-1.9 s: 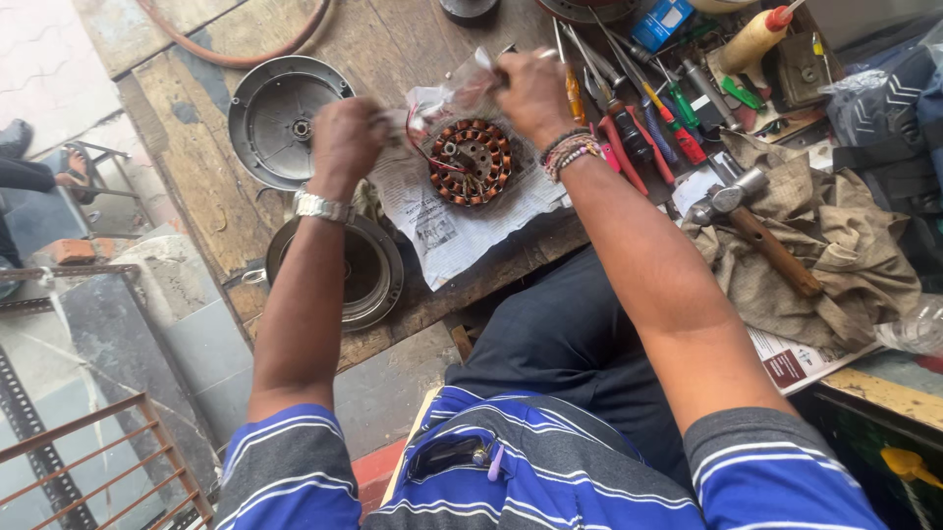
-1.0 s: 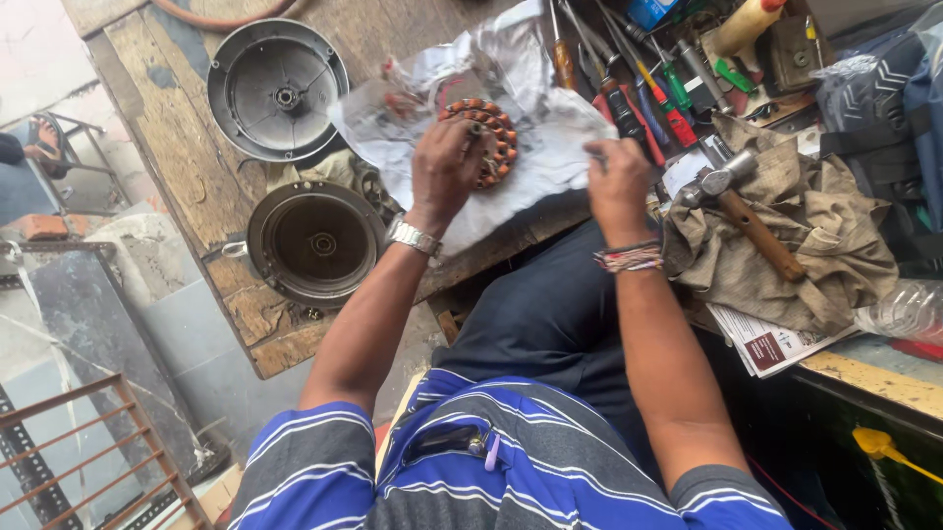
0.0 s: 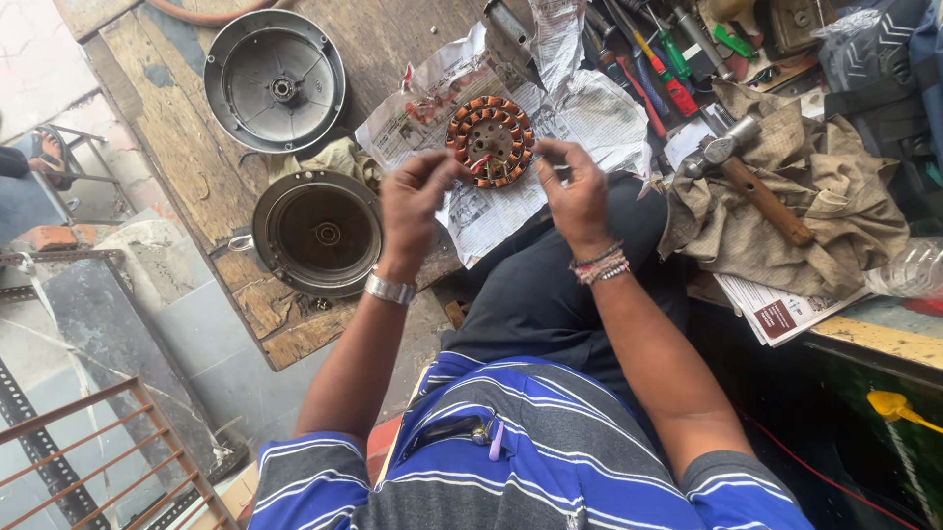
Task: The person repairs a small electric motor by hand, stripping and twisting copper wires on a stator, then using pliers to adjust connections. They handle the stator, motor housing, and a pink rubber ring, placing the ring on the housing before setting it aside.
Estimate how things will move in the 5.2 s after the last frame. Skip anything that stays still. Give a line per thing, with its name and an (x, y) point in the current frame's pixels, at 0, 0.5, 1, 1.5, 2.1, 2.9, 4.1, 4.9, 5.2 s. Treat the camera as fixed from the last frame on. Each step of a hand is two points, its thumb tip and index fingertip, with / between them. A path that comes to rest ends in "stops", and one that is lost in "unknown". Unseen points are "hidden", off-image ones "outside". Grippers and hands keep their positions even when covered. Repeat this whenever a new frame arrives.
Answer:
left hand: (453, 167)/(457, 156) (515, 182)/(518, 178) (508, 173)/(509, 171) (519, 183)/(519, 181) (522, 187)/(521, 188) (529, 220)/(517, 214) (548, 291)/(546, 284) (547, 288)/(543, 279) (543, 286)/(539, 277)
right hand: (533, 163)/(537, 143) (529, 172)/(524, 165) (530, 173)/(524, 168) (545, 154)/(541, 148) (538, 141)/(535, 138) (708, 412)/(724, 411) (730, 399)/(728, 402) (741, 434)/(735, 429) (718, 403)/(728, 376)

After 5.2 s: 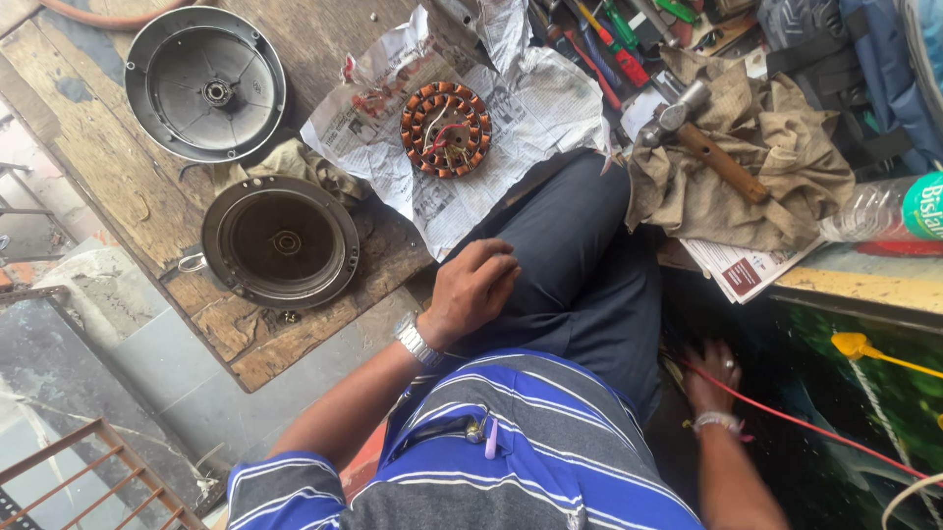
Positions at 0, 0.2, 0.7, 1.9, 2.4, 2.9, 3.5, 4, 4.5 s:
black test probe with long beige sleeve: hidden hidden hidden hidden (783, 339) (633, 193) (696, 220) (619, 148) (483, 226)
short black test probe: hidden hidden hidden hidden hidden (604, 135) (476, 234) (585, 139) (453, 223)
left hand: (517, 271)/(512, 263) (516, 269)/(513, 260) (530, 267)/(526, 258) (537, 282)/(532, 271) (673, 279)/(699, 309) (639, 145)/(660, 148) (494, 213)/(525, 206) (608, 160)/(619, 140) (485, 234)/(494, 219)
right hand: (695, 364)/(702, 337) (698, 399)/(711, 379) (716, 346)/(714, 319) (708, 364)/(705, 361) (800, 388)/(773, 383) (646, 431)/(638, 407) (693, 228)/(656, 212) (620, 208)/(631, 198) (470, 133)/(468, 106)

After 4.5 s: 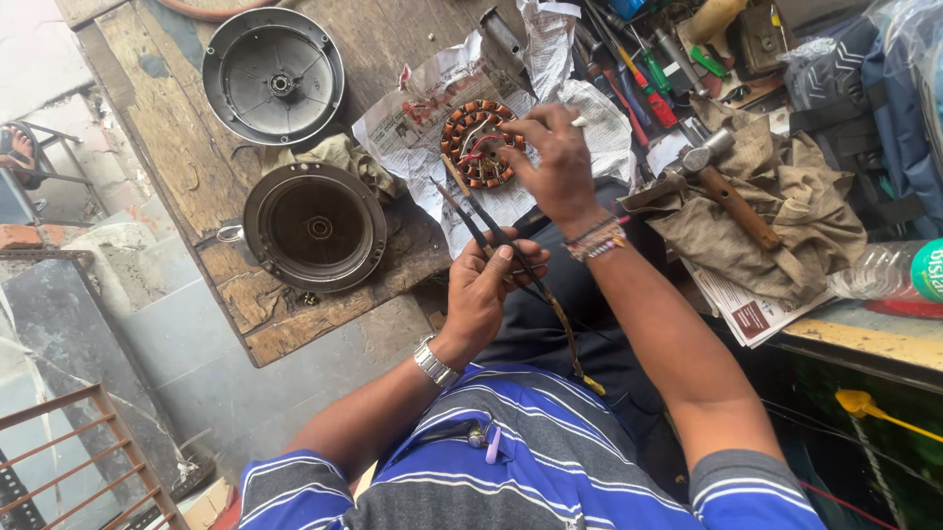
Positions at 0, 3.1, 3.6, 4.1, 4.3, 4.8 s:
black test probe with long beige sleeve: (504, 240) (481, 215) (479, 216) (544, 288) (556, 229) (641, 128)
short black test probe: (476, 233) (451, 172) (450, 174) (508, 210) (531, 224) (451, 192)
left hand: (504, 248)/(515, 235) (470, 193)/(484, 179) (471, 198)/(479, 183) (526, 248)/(537, 231) (552, 237)/(564, 220) (460, 204)/(482, 202)

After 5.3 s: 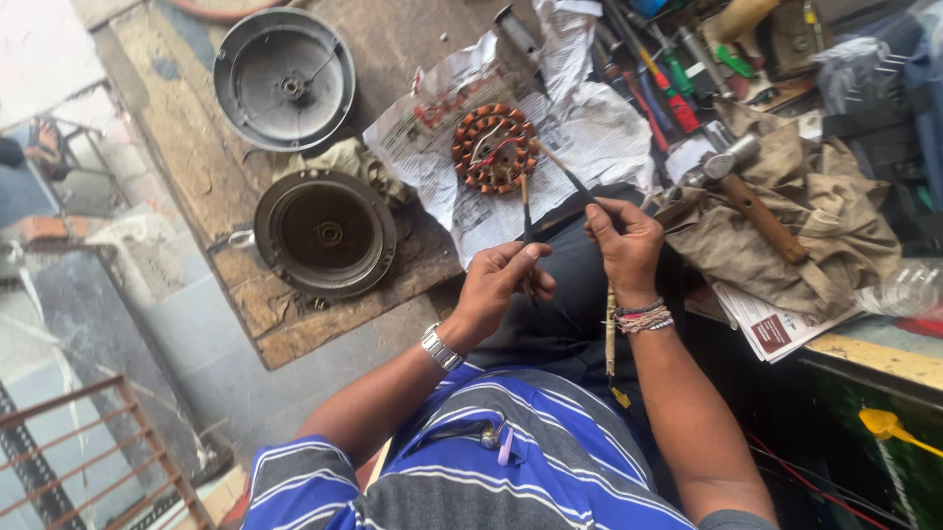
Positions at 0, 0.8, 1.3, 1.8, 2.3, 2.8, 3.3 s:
black test probe with long beige sleeve: (592, 203) (589, 204) (589, 204) (596, 193) (592, 191) (580, 185) (578, 186)
short black test probe: (528, 236) (520, 226) (520, 226) (541, 213) (529, 209) stops
left hand: (532, 248)/(550, 254) (524, 228)/(541, 238) (524, 229)/(541, 238) (547, 224)/(563, 230) (537, 213)/(552, 222) stops
right hand: (592, 208)/(594, 203) (584, 210)/(588, 201) (587, 208)/(589, 203) (592, 197)/(593, 193) (588, 197)/(592, 187) (573, 189)/(576, 175) (571, 189)/(573, 176)

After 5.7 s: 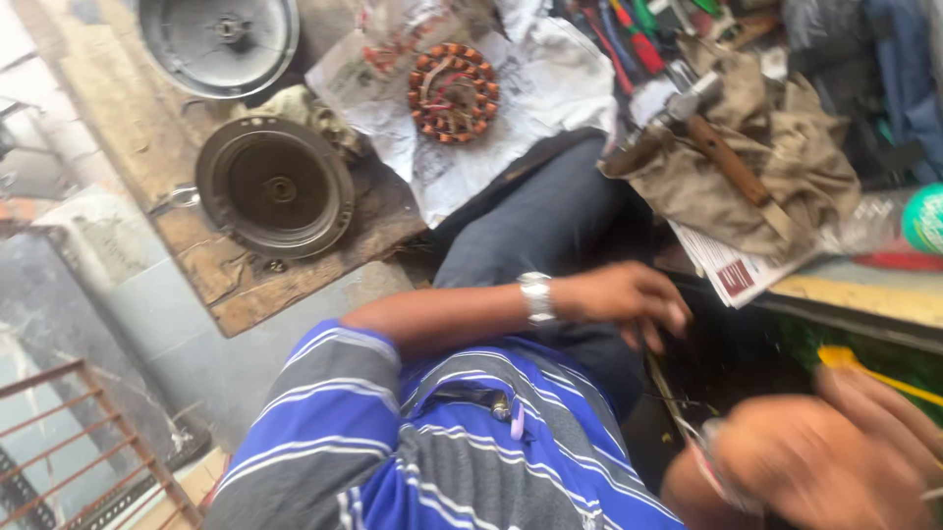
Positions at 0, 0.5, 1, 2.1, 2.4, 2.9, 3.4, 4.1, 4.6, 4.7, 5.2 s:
left hand: (664, 316)/(672, 315) (449, 118)/(426, 92) (471, 148)/(473, 132) (454, 138)/(459, 136) (457, 146)/(461, 144) (459, 131)/(469, 133) (481, 133)/(484, 130) (473, 137)/(470, 135) (476, 142)/(475, 135) (475, 142)/(474, 134) (467, 133)/(471, 130)

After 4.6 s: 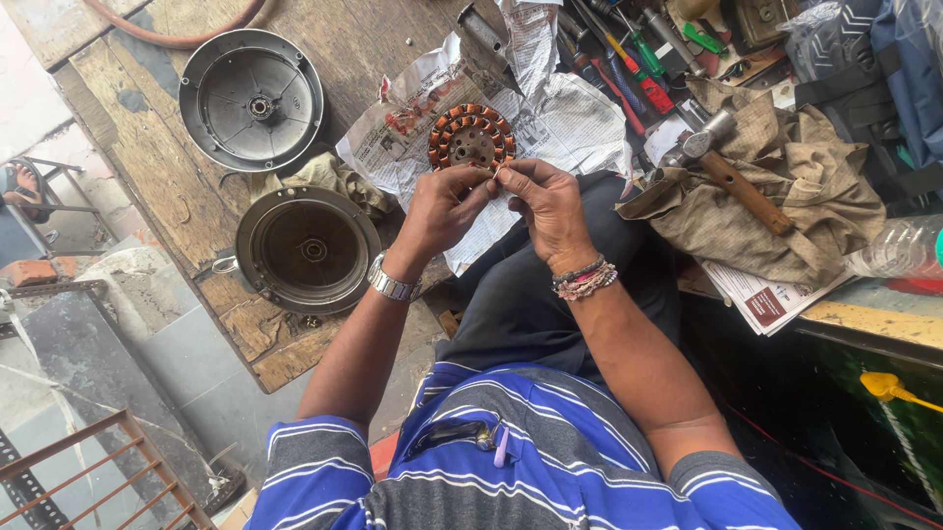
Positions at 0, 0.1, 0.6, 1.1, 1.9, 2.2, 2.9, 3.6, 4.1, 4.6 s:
left hand: (494, 188)/(493, 181) (493, 189)/(492, 180) (485, 180)/(488, 175) (482, 186)/(484, 174) (493, 189)/(492, 173) (485, 192)/(487, 181) (474, 196)/(475, 185) (466, 197)/(471, 187) (467, 191)/(468, 180) (500, 240)/(498, 224)
right hand: (506, 174)/(503, 168) (506, 175)/(503, 168) (498, 183)/(503, 149) (497, 188)/(498, 175) (499, 179)/(498, 158) (496, 192)/(498, 178) (478, 202)/(478, 196) (475, 203)/(473, 198) (483, 182)/(481, 175) (617, 35)/(616, 22)

